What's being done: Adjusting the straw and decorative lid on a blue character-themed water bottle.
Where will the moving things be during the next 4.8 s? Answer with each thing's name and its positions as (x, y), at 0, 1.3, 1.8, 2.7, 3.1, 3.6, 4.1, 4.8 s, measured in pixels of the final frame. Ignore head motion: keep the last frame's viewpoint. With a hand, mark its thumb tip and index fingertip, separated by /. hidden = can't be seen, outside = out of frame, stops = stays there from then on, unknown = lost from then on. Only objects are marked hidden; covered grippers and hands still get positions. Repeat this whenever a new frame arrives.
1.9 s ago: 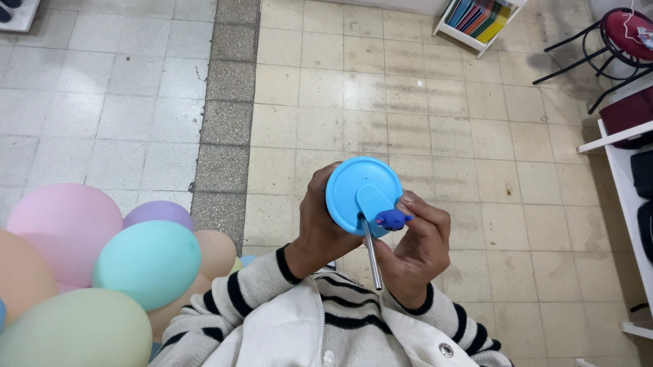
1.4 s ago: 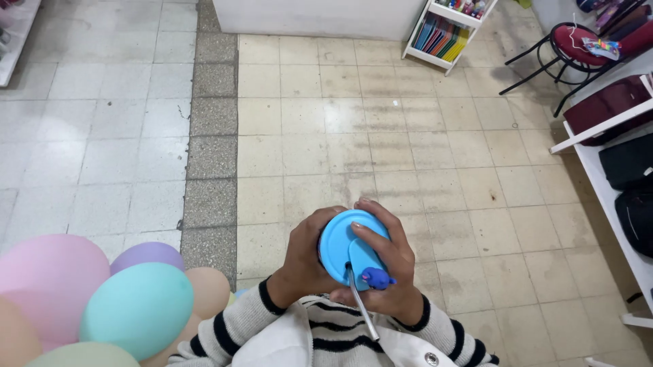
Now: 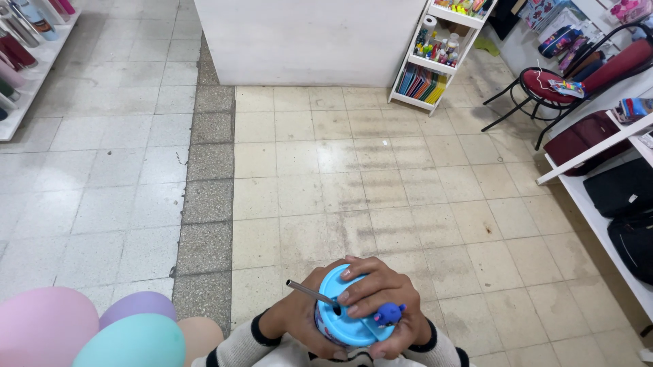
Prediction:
blue character-themed water bottle: (353, 306) (352, 304) (347, 322) (344, 263) (349, 273) (350, 320) (352, 308) (353, 306)
bent metal straw: (313, 294) (314, 301) (307, 301) (338, 287) (335, 290) (312, 288) (311, 277) (314, 272)
left hand: (340, 353)/(368, 280) (344, 350)/(365, 273) outside/(368, 296) (366, 296)/(332, 233) (361, 313)/(346, 242) outside/(367, 296) (335, 353)/(370, 289) (336, 353)/(368, 283)
right hand: (374, 355)/(354, 313) (368, 343)/(352, 309) outside/(369, 325) (341, 293)/(344, 258) (349, 302)/(347, 271) (369, 363)/(362, 333) (358, 348)/(354, 315) (360, 346)/(355, 310)

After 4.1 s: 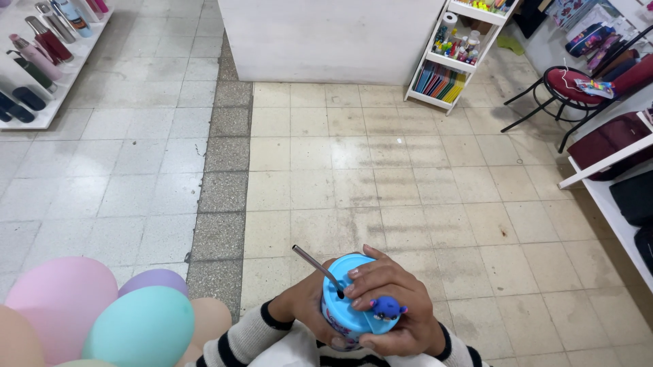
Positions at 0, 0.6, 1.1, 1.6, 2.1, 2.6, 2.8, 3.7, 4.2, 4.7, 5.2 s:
blue character-themed water bottle: (357, 300) (358, 299) (359, 297) (359, 299) (358, 301) (357, 263) (355, 252) (365, 259) (348, 243) (349, 245) (350, 249)
bent metal straw: (318, 267) (321, 263) (322, 261) (324, 262) (322, 268) (334, 269) (343, 272) (382, 298) (381, 270) (411, 284) (376, 286)
left hand: (338, 343)/(376, 283) (339, 343)/(375, 277) (340, 342)/(375, 280) (340, 342)/(375, 280) (339, 347)/(378, 282) (370, 302)/(361, 238) (377, 289)/(349, 226) (369, 299)/(355, 230) (367, 270)/(336, 216) (367, 274)/(339, 217) (364, 280)/(341, 220)
right hand: (361, 339)/(359, 306) (363, 338)/(360, 302) (363, 334)/(362, 300) (365, 336)/(363, 300) (379, 352)/(362, 307) (350, 295)/(354, 267) (346, 281)/(353, 252) (350, 292)/(377, 235) (366, 276)/(386, 259) (438, 312)/(430, 287) (364, 292)/(372, 277)

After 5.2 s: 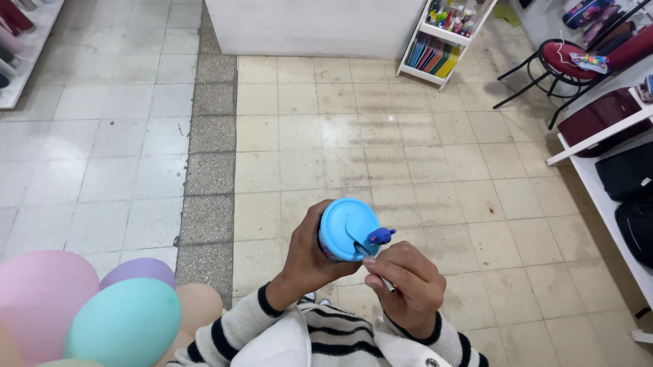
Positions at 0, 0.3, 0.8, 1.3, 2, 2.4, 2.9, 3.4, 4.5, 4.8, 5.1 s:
blue character-themed water bottle: (348, 230) (341, 233) (351, 251) (346, 259) (346, 271) (347, 263) (338, 249) (332, 238) (348, 266) (353, 274) (343, 250)
bent metal straw: (375, 269) (360, 269) (350, 300) (348, 305) (323, 310) (345, 305) (356, 290) (369, 261) (355, 299) (335, 298) (328, 261)
left hand: (362, 262)/(338, 201) (357, 264)/(332, 202) (368, 286)/(348, 217) (367, 298)/(341, 220) (353, 314)/(352, 231) (368, 302)/(345, 224) (367, 281)/(328, 211) (360, 257)/(314, 202) (352, 308)/(356, 233) (356, 309)/(362, 234) (362, 274)/(341, 209)
right hand: (363, 275)/(371, 260) (360, 298)/(377, 256) (368, 280)/(356, 228) (344, 299)/(349, 241) (381, 268)/(368, 241) (381, 258)/(368, 232) (359, 274)/(367, 248) (329, 325)/(324, 303) (373, 297)/(366, 270) (373, 315)/(361, 264) (366, 265)/(373, 232)

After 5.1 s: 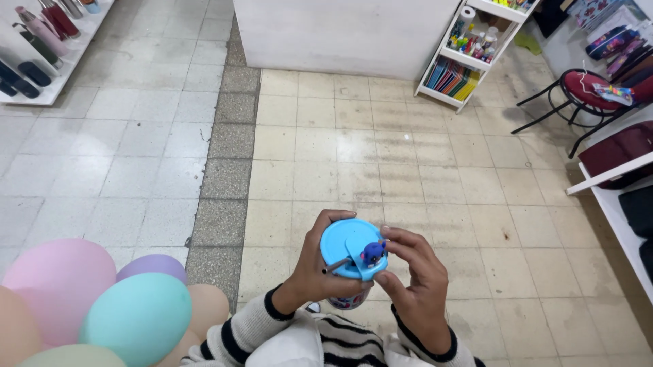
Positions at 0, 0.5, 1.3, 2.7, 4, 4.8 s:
blue character-themed water bottle: (352, 257) (351, 249) (360, 256) (348, 264) (350, 247) (346, 243)
bent metal straw: (337, 266) (357, 267) (350, 290) (323, 296) (371, 289) (386, 274)
left hand: (369, 282)/(352, 216) (371, 275)/(346, 213) (375, 297)/(358, 219) (351, 305)/(360, 226) (374, 282)/(338, 212) (374, 271)/(332, 211)
right hand: (373, 273)/(382, 241) (370, 267)/(378, 231) (397, 254)/(385, 235) (368, 302)/(386, 257) (362, 274)/(372, 235) (348, 281)/(377, 220)

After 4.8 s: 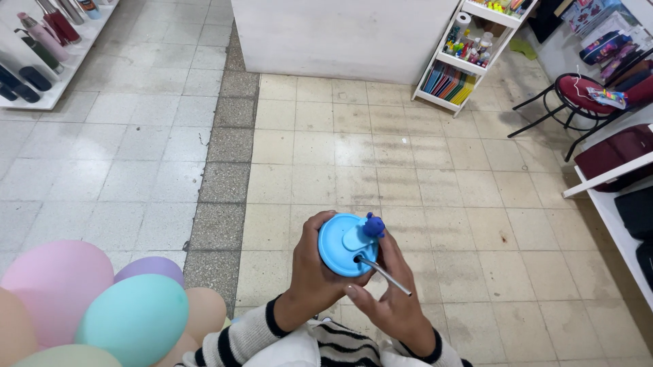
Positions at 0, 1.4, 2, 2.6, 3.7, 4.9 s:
blue character-themed water bottle: (347, 246) (331, 264) (339, 254) (368, 309) (365, 298) (348, 247)
bent metal straw: (386, 275) (466, 245) (461, 236) (394, 255) (442, 269) (501, 303)
left hand: (374, 272)/(333, 215) (334, 258)/(335, 217) (354, 294)/(341, 214) (359, 342)/(383, 279) (360, 337)/(379, 268) (361, 274)/(349, 217)
right hand: (349, 283)/(376, 223) (515, 248)/(494, 252) (513, 242)/(491, 241) (387, 250)/(386, 239) (442, 258)/(441, 257) (541, 328)/(537, 307)

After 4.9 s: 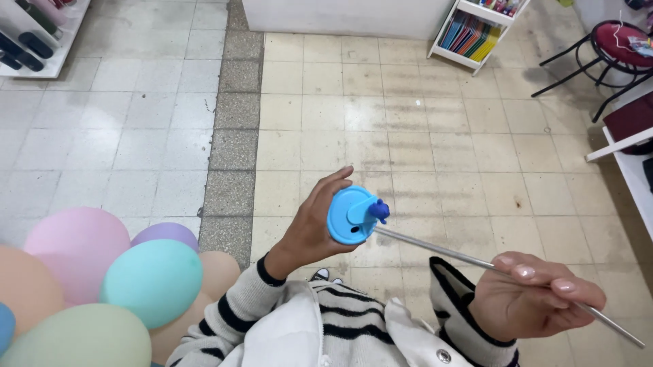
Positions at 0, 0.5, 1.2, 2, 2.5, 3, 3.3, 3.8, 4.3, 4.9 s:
blue character-themed water bottle: (352, 216) (360, 222) (384, 235) (381, 247) (381, 295) (356, 202) (381, 228) (379, 276) (360, 267) (372, 217)
bent metal straw: (510, 273) (404, 250) (443, 262) (434, 286) (455, 316) (361, 145) (402, 175) (387, 260) (354, 260) (395, 245)
left hand: (365, 243)/(353, 186) (381, 256)/(359, 181) (388, 260)/(360, 192) (382, 264)/(370, 214) (355, 331)/(396, 264) (379, 233)/(348, 174) (388, 247)/(363, 196) (365, 313)/(391, 249) (335, 302)/(374, 260) (385, 236)/(353, 191)
right hand: (551, 298)/(549, 278) (396, 249)/(396, 226) (366, 260)/(431, 180) (367, 275)/(364, 225) (387, 332)/(356, 300) (368, 248)/(396, 193) (344, 246)/(374, 200) (376, 312)/(370, 277) (369, 306)/(356, 271) (341, 241)/(388, 193)

